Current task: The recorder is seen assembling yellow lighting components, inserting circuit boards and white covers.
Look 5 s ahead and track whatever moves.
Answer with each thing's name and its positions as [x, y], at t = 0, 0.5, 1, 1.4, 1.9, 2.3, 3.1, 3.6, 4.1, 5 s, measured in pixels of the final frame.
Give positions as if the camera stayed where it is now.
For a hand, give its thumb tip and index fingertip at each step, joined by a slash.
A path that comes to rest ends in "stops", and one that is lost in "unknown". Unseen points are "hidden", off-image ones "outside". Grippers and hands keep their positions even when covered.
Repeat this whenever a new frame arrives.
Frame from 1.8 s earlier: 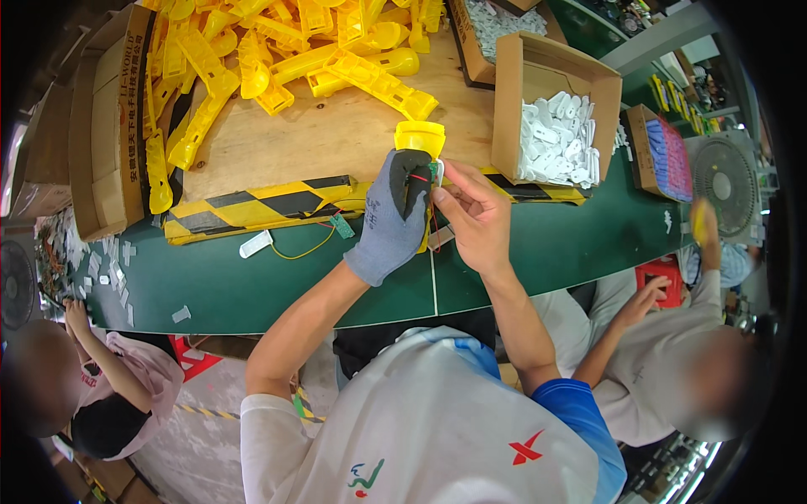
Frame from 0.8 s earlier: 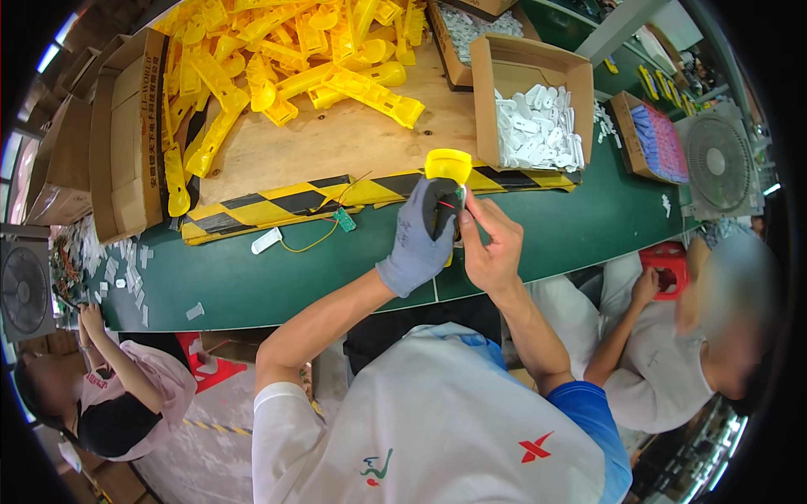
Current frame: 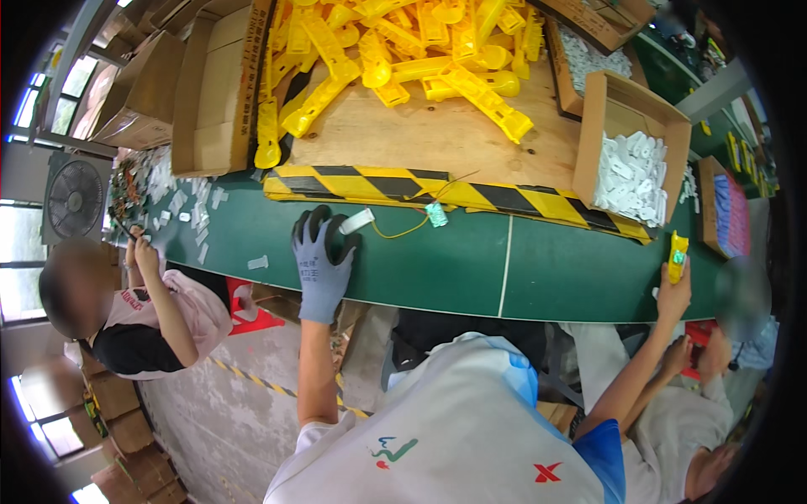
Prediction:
yellow plastic housing: [487, 101] [487, 101] [487, 101] [494, 111] [431, 215] [461, 224] [494, 227] [504, 214] [514, 209] [513, 208]
green circuit board with wires: [435, 214] [422, 235] [483, 294] [521, 262] [527, 243] [529, 229] [531, 214] [514, 207] [517, 192] [519, 191]
left hand: [354, 244]/[339, 218] [337, 276]/[323, 258] [458, 231]/[464, 193] [484, 125]/[501, 95] [433, 199]/[424, 181] [469, 217]/[458, 184] [520, 219]/[515, 194] [494, 160]/[516, 175] [501, 176]/[522, 179] [504, 181]/[518, 186]
right hand: [668, 264]/[687, 258] [627, 251]/[631, 242] [495, 278]/[495, 271] [562, 223]/[560, 202] [529, 259]/[535, 238] [533, 224]/[529, 210] [545, 228]/[544, 209] [532, 215]/[529, 207] [533, 195]/[531, 188] [534, 196]/[533, 187]

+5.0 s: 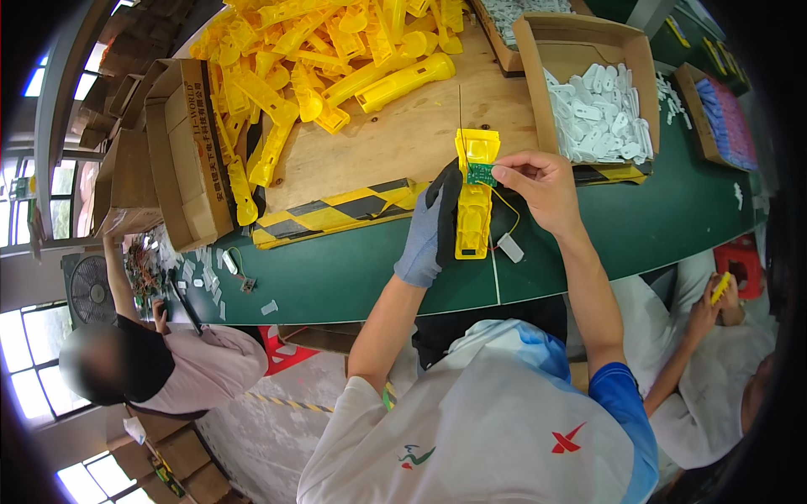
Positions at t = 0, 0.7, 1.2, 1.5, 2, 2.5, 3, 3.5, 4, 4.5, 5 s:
yellow plastic housing: [475, 195] [474, 196] [474, 192] [472, 192] [474, 199] [451, 169] [366, 148] [411, 144] [432, 156] stops
green circuit board with wires: [480, 174] [479, 177] [473, 173] [466, 173] [479, 179] [443, 147] [363, 156] [416, 146] [429, 144] stops
white plastic cover: hidden hidden hidden hidden hidden hidden [631, 122] [443, 131] [457, 143] [444, 147] [441, 149]
left hand: [457, 172]/[477, 170] [466, 177]/[475, 171] [459, 174]/[468, 163] [461, 187]/[457, 166] [455, 176]/[459, 170] [451, 143]/[458, 136] [407, 156]/[368, 116] [430, 154]/[398, 117] [436, 151]/[428, 129] [433, 157]/[430, 144] [432, 165]/[425, 145]
right hand: [497, 175]/[494, 166] [492, 175]/[489, 168] [486, 178]/[489, 173] [485, 175]/[490, 175] [501, 174]/[498, 177] [599, 113]/[603, 110] [609, 115]/[614, 109] [449, 147]/[446, 142] [454, 163]/[453, 140] [446, 166]/[438, 134] [448, 165]/[439, 138]

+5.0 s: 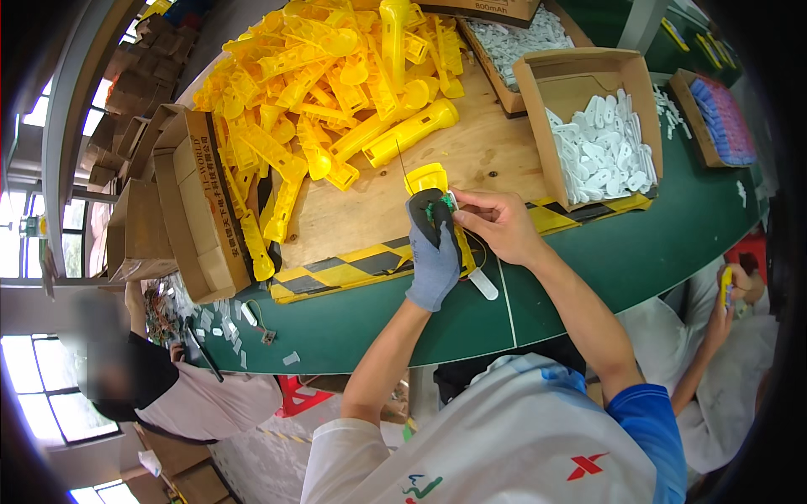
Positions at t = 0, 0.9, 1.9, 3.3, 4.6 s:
yellow plastic housing: [441, 212] [430, 209] [692, 197] [686, 227] [686, 227]
green circuit board with wires: [441, 205] [424, 208] [696, 197] [690, 210] [690, 210]
green circuit board with wires: [269, 336] [269, 336] [265, 341] [478, 258] [500, 180]
left hand: [443, 216]/[435, 197] [439, 214]/[428, 194] [276, 332]/[259, 330] [468, 264]/[451, 242] [491, 206]/[477, 190]
right hand: [459, 217]/[448, 189] [447, 231]/[443, 191] [689, 214]/[706, 208] [499, 267]/[498, 237] [528, 179]/[520, 161]

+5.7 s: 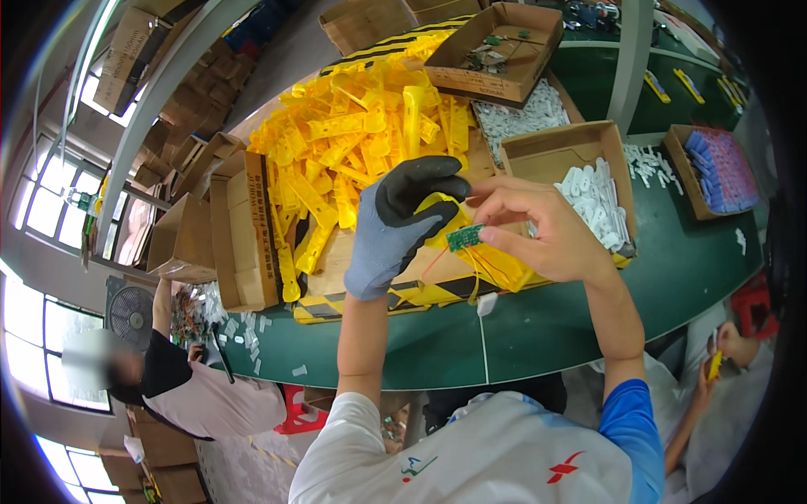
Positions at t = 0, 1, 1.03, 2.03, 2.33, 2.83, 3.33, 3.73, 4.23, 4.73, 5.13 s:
green circuit board with wires: [465, 237] [473, 209] [474, 209] [482, 200] [483, 202] [481, 198] [494, 196] [469, 185] [469, 189] [450, 185] [453, 181]
yellow plastic housing: [479, 249] [457, 210] [455, 210] [472, 217] [470, 218] [471, 215] [483, 213] [471, 206] [472, 211] [457, 207] [457, 200]
left hand: [448, 219]/[445, 163] [439, 182]/[458, 162] [441, 184]/[462, 165] [444, 186]/[468, 174] [445, 183]/[476, 179] [445, 187]/[467, 174] [476, 207]/[486, 176] [457, 195]/[463, 177] [470, 192]/[468, 177] [463, 183]/[461, 169] [448, 181]/[412, 138]
right hand: [490, 236]/[484, 224] [491, 213]/[485, 200] [489, 212]/[484, 198] [501, 201]/[495, 187] [498, 204]/[495, 192] [498, 199]/[494, 188] [513, 195]/[509, 182] [481, 186]/[486, 163] [486, 188]/[480, 168] [573, 204]/[575, 193] [566, 205]/[571, 192]

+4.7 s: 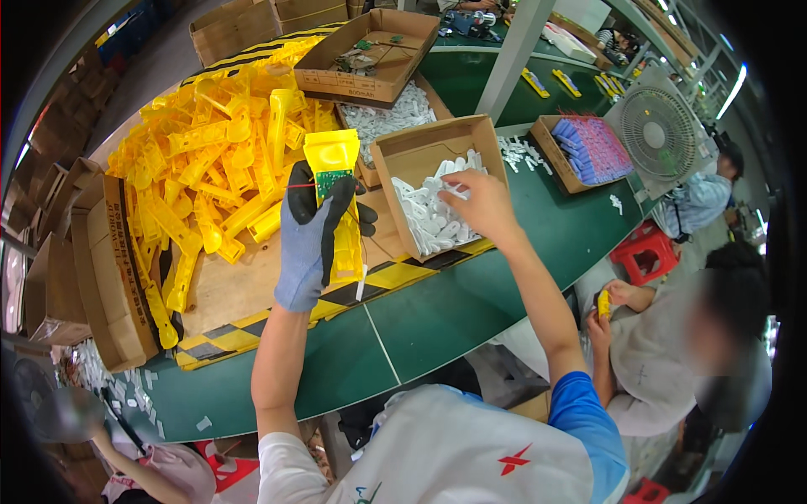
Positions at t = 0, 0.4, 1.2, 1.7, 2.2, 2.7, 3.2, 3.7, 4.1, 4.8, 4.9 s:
green circuit board with wires: [333, 185] [337, 180] [332, 168] [320, 170] [318, 170] [319, 176] [320, 174] [315, 174] [321, 179] [259, 176] [263, 172]
yellow plastic housing: [342, 208] [342, 199] [338, 191] [320, 180] [318, 183] [322, 192] [322, 187] [316, 190] [315, 191] [262, 202] [266, 200]
white plastic cover: hidden [444, 186] [446, 150] [339, 165] [333, 165] [331, 173] [329, 169] [324, 173] [329, 176] [274, 171] [278, 168]
left hand: [348, 181]/[343, 168] [333, 180]/[291, 137] [335, 181]/[321, 143] [315, 177]/[302, 141] [311, 175]/[304, 148] [320, 190]/[310, 171] [317, 184]/[311, 165] [307, 187]/[304, 165] [319, 195]/[311, 170] [224, 175]/[227, 135] [240, 170]/[236, 133]
right hand: [449, 195]/[450, 184] [441, 197]/[445, 185] [454, 156]/[460, 150] [346, 179]/[343, 174] [333, 185]/[325, 157] [337, 196]/[327, 166] [338, 185]/[326, 157] [333, 192]/[321, 166] [340, 200]/[327, 167] [309, 261]/[295, 234] [321, 265]/[306, 234]

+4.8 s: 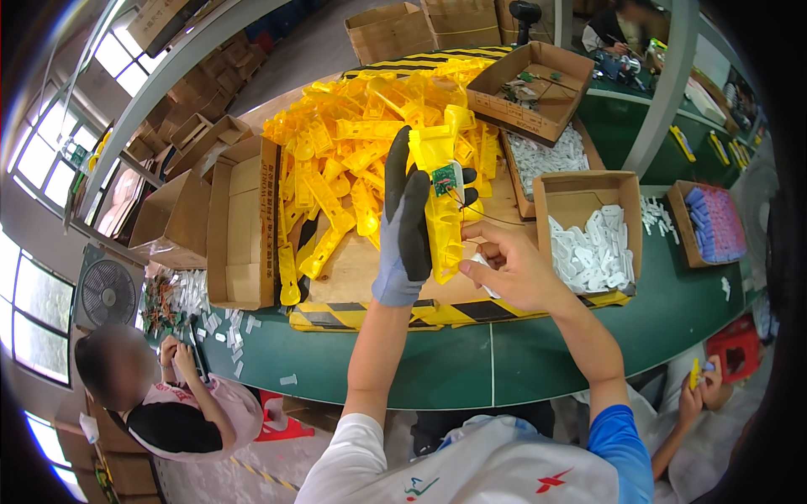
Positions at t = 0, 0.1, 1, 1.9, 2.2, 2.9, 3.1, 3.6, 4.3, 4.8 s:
green circuit board with wires: [444, 180] [448, 178] [464, 188] [441, 183] [445, 180] [420, 168] [442, 181] [475, 188] [474, 202] [525, 211]
yellow plastic housing: [441, 204] [446, 203] [461, 210] [443, 191] [457, 197] [431, 194] [447, 196] [475, 212] [475, 220] [534, 236]
white plastic cover: [459, 180] [463, 179] [478, 190] [456, 170] [464, 174] [439, 168] [460, 176] [494, 190] [490, 196] [542, 209]
left hand: [415, 171]/[416, 135] [431, 170]/[426, 136] [450, 179]/[450, 147] [413, 189]/[416, 144] [416, 191]/[417, 145] [387, 172]/[402, 141] [408, 189]/[413, 149] [448, 186]/[448, 152] [463, 219]/[417, 155] [505, 215]/[484, 180]
right hand: [464, 267]/[456, 240] [474, 274]/[466, 243] [515, 250]/[525, 234] [492, 249]/[508, 174] [480, 263]/[497, 192] [497, 280]/[499, 264] [479, 276]/[497, 200] [520, 298]/[518, 288] [507, 277]/[492, 240] [575, 291]/[558, 248]

